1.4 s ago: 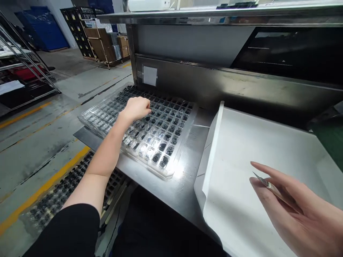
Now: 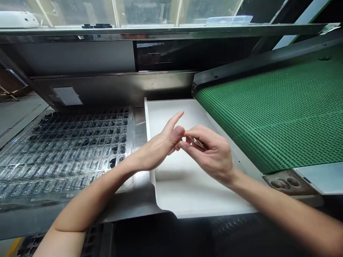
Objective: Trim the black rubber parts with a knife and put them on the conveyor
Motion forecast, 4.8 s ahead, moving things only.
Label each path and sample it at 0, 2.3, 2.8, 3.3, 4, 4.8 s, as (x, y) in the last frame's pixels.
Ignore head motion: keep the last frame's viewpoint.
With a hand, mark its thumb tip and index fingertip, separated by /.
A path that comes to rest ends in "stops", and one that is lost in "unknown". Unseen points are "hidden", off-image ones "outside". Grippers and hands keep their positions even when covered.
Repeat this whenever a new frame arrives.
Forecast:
small trimming knife: (197, 143) hidden hidden hidden (198, 136) (207, 135)
black rubber part: hidden hidden hidden (178, 132) (182, 132) (187, 136)

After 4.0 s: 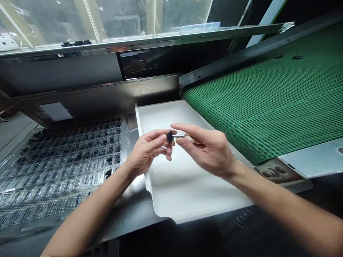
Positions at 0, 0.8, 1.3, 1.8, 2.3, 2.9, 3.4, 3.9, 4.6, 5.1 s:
small trimming knife: (185, 138) (192, 137) (191, 139) (191, 133) (181, 139) stops
left hand: (168, 135)/(176, 132) (176, 146)/(176, 133) (175, 144)/(176, 135) (173, 140)/(174, 133) (168, 135)/(170, 131) stops
right hand: (178, 139)/(171, 126) (178, 138)/(179, 138) (175, 139)/(177, 142) (178, 133)/(178, 131) (177, 140)/(172, 128) (176, 141)/(170, 129) stops

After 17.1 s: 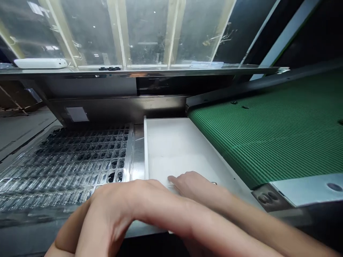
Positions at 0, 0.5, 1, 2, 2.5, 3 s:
small trimming knife: hidden (171, 184) (177, 185) (192, 186) hidden hidden
right hand: (180, 186)/(176, 186) (176, 183)/(171, 178) (202, 187)/(189, 185) (206, 190)/(199, 193) (211, 193)/(200, 195) (208, 191)/(201, 196)

